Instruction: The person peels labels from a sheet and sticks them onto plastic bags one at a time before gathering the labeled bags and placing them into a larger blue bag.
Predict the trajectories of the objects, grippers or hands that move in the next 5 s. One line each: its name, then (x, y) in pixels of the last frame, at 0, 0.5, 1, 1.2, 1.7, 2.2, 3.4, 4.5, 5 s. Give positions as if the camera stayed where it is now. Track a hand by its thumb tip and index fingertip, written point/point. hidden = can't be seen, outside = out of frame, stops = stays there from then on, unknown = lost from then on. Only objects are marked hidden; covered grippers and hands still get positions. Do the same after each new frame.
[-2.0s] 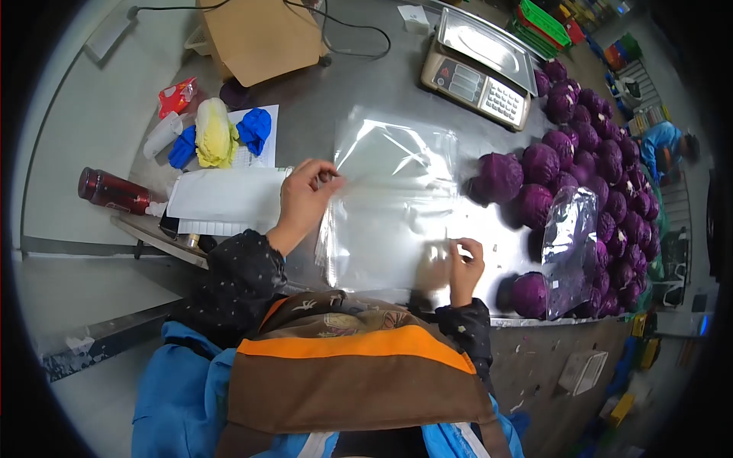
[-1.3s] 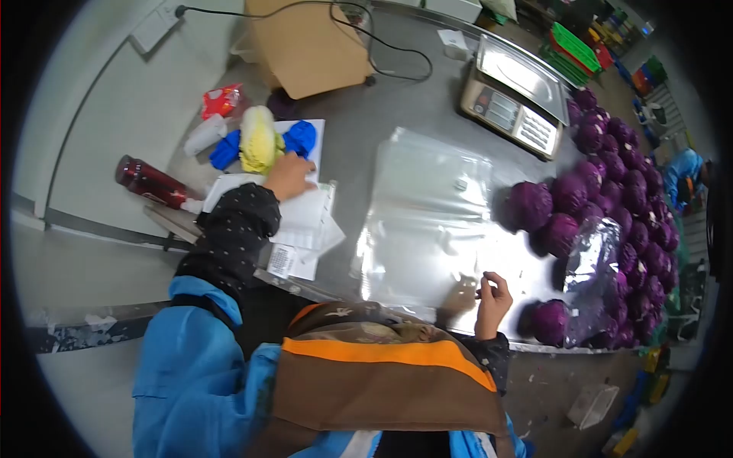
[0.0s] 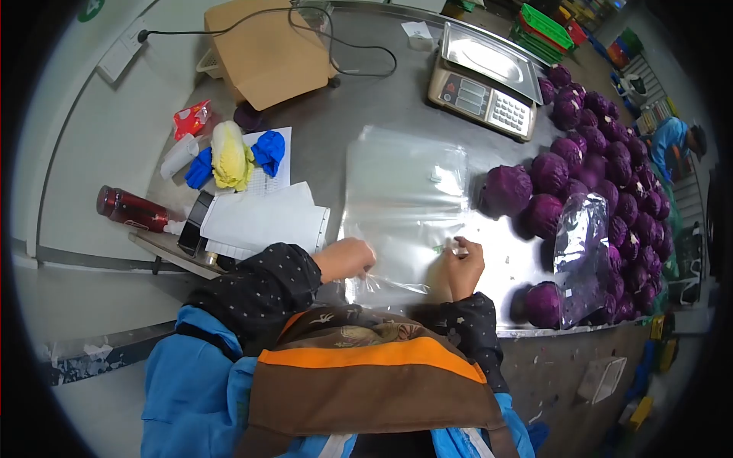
sheet of green labels: (261, 218) (277, 223) (276, 135) (352, 201) (430, 241) (432, 241) (418, 215) (385, 272) (386, 271)
white barcode label strip: (267, 272) (267, 272) (267, 272) (267, 272) (248, 247) (186, 198) (177, 209) stops
clear plastic bag: (403, 258) (404, 163) stops
left hand: (361, 280)/(364, 270) (299, 209)/(302, 182) (242, 166)/(265, 133) (358, 268)/(388, 230) (239, 248)/(227, 230) (185, 205)/(168, 191) (334, 237)/(348, 190) (359, 248)/(363, 230) (354, 254)/(356, 241)
right hand: (450, 252)/(456, 244) (385, 271)/(383, 240) (430, 228)/(402, 204) (462, 228)/(467, 188) (482, 272)/(490, 253) (487, 284)/(491, 261) (490, 270)/(496, 238) (371, 261)/(368, 229) (386, 249)/(384, 210)

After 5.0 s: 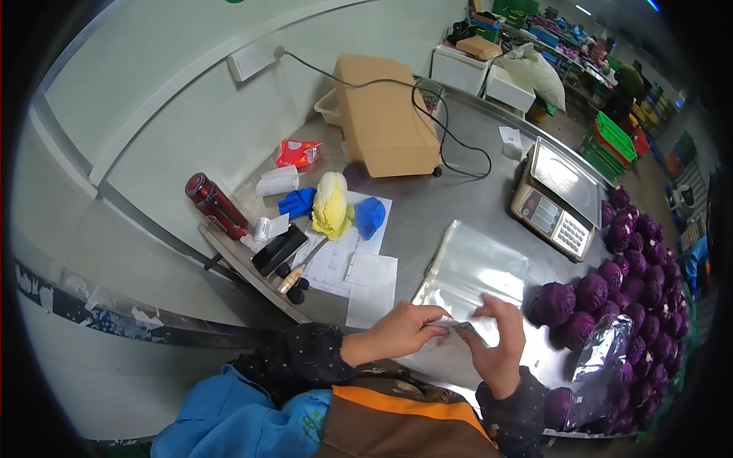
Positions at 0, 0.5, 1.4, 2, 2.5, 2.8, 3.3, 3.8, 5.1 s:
sheet of green labels: (447, 349) (445, 353) (329, 254) (329, 254) (329, 254) (329, 254) (329, 254) (329, 254) (347, 305)
clear plastic bag: hidden hidden (460, 332) (487, 272) hidden hidden hidden hidden hidden
clear plastic bag: hidden hidden hidden (457, 333) (459, 334) (480, 282) (483, 266) stops
left hand: (444, 331)/(447, 321) (442, 328)/(446, 317) (418, 340)/(424, 329) (424, 341)/(430, 329) (435, 338)/(440, 324) (450, 302)/(450, 298) (452, 264)/(448, 259) (445, 343)/(464, 320) (343, 313)/(346, 280)
right hand: (471, 333)/(486, 307) (469, 343)/(509, 297) (503, 347)/(531, 328) (503, 343)/(530, 328) (496, 343)/(511, 333) (520, 344)/(524, 344) (537, 308)/(541, 299) (437, 192)/(434, 176) (496, 427)/(495, 427)

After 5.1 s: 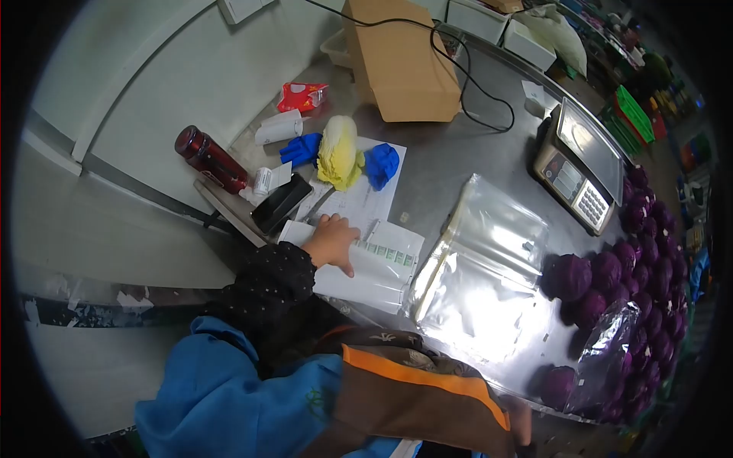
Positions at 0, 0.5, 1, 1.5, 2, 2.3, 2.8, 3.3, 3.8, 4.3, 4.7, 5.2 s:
sheet of green labels: (355, 263) (387, 295) (411, 319) (402, 331) (408, 329) (402, 326) (361, 240) stops
clear plastic bag: (472, 303) (472, 303) (472, 303) (472, 303) (472, 303) (472, 303) (472, 303) (472, 303) (505, 235) hidden hidden hidden
clear plastic bag: hidden hidden hidden hidden hidden hidden hidden hidden (473, 306) (478, 301) (505, 247) (507, 237)
left hand: (351, 274)/(354, 236) (401, 289)/(399, 266) (409, 304)/(405, 291) (415, 312)/(414, 298) (417, 309)/(415, 296) (413, 308)/(413, 294) (428, 303)/(443, 285) (453, 309)/(456, 298) (435, 307)/(441, 299) (443, 304)/(445, 296) (461, 275)/(460, 266) (440, 302)/(442, 301)
right hand: (502, 404)/(501, 403) (436, 296)/(441, 281) (458, 315)/(460, 296) (453, 321)/(456, 296) (465, 311)/(483, 269) (473, 309)/(480, 279) (506, 318)/(545, 299) (533, 330)/(560, 324) (527, 318)/(547, 309) (539, 319)/(546, 317) (531, 330)/(531, 329) (535, 331)/(543, 326)

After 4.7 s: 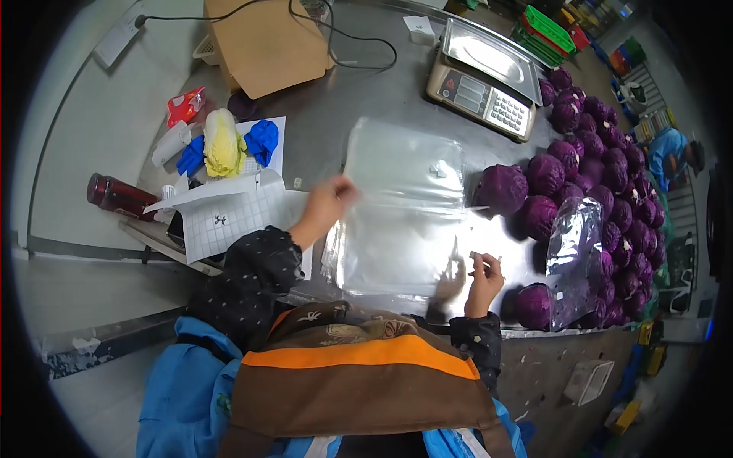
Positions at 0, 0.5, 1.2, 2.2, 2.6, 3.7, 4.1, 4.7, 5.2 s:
sheet of green labels: (227, 212) (227, 212) (227, 212) (249, 233) (298, 275) (318, 285) (320, 286) (247, 230) (247, 230)
clear plastic bag: (399, 254) (400, 246) (400, 240) (401, 163) (401, 163) (401, 163) (401, 163) (401, 163) hidden
left hand: (364, 220)/(358, 211) (359, 256)/(361, 254) (368, 252)/(365, 250) (289, 247)/(279, 219) (311, 250)/(300, 239) (320, 268)/(315, 262) (321, 271)/(316, 263) (358, 279)/(364, 259) (362, 270)/(361, 258)
right hand: (474, 256)/(475, 255) (479, 256)/(486, 249) (398, 303)/(394, 291) (332, 249)/(340, 215) (371, 245)/(373, 240) (367, 273)/(371, 225) (380, 287)/(368, 253) (437, 253)/(467, 224) (443, 246)/(462, 226)

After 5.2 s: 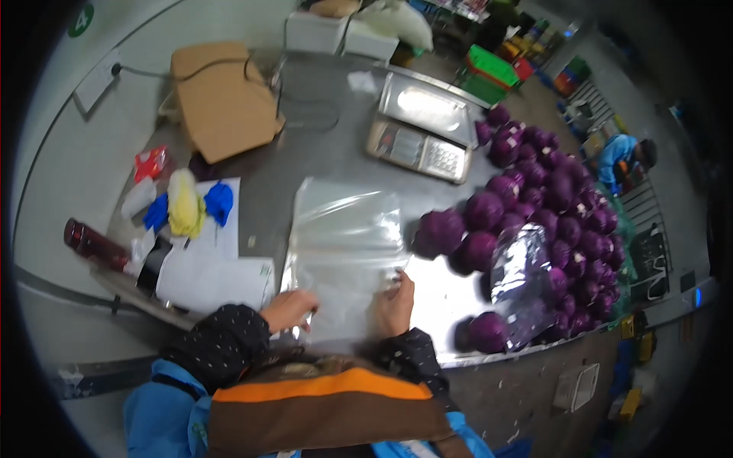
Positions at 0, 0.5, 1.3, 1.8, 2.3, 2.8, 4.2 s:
clear plastic bag: (344, 295) (346, 287) (356, 227) hidden hidden hidden hidden
clear plastic bag: hidden hidden (346, 302) (345, 292) (349, 216) stops
left hand: (314, 317)/(312, 307) (313, 317)/(310, 309) (313, 321)/(312, 314) (313, 322)/(312, 316) (277, 223)/(274, 225) (264, 271)/(259, 266) (300, 309)/(296, 296)
right hand: (388, 290)/(402, 270) (423, 299)/(435, 293) (420, 300)/(425, 300) (385, 300)/(391, 298) (423, 305)/(428, 298) (355, 286)/(358, 275) (355, 290)/(358, 287)

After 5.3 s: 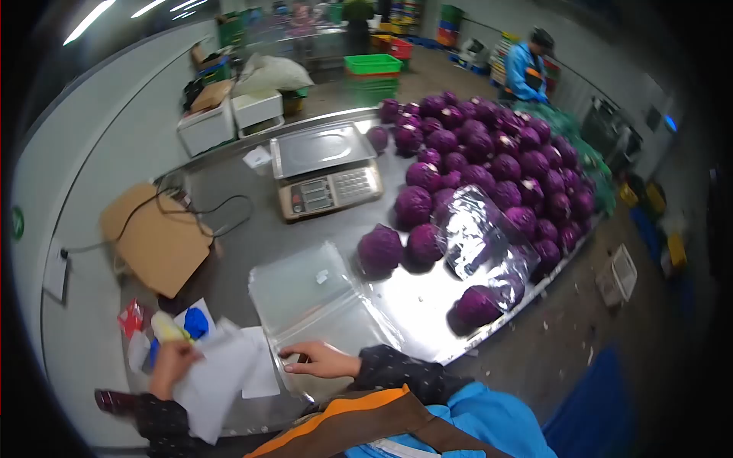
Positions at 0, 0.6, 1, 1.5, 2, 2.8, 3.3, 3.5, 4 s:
sheet of green labels: (218, 378) (334, 340) (336, 337) (322, 325) (316, 318) (302, 358) (296, 368) (301, 364) (303, 372)
left hand: (202, 361)/(194, 357) (289, 343)/(260, 320) (274, 331)/(247, 312) (273, 342)/(272, 327) (242, 318)/(238, 315) (282, 350)/(282, 333) (285, 355)/(286, 343) stops
right hand: (295, 370)/(284, 350) (376, 331)/(371, 318) (382, 318)/(383, 287) (384, 319)/(379, 301) (411, 298)/(405, 292) (285, 346)/(278, 336) (300, 351)/(280, 342) (298, 348)/(282, 315) (300, 360)/(276, 330)

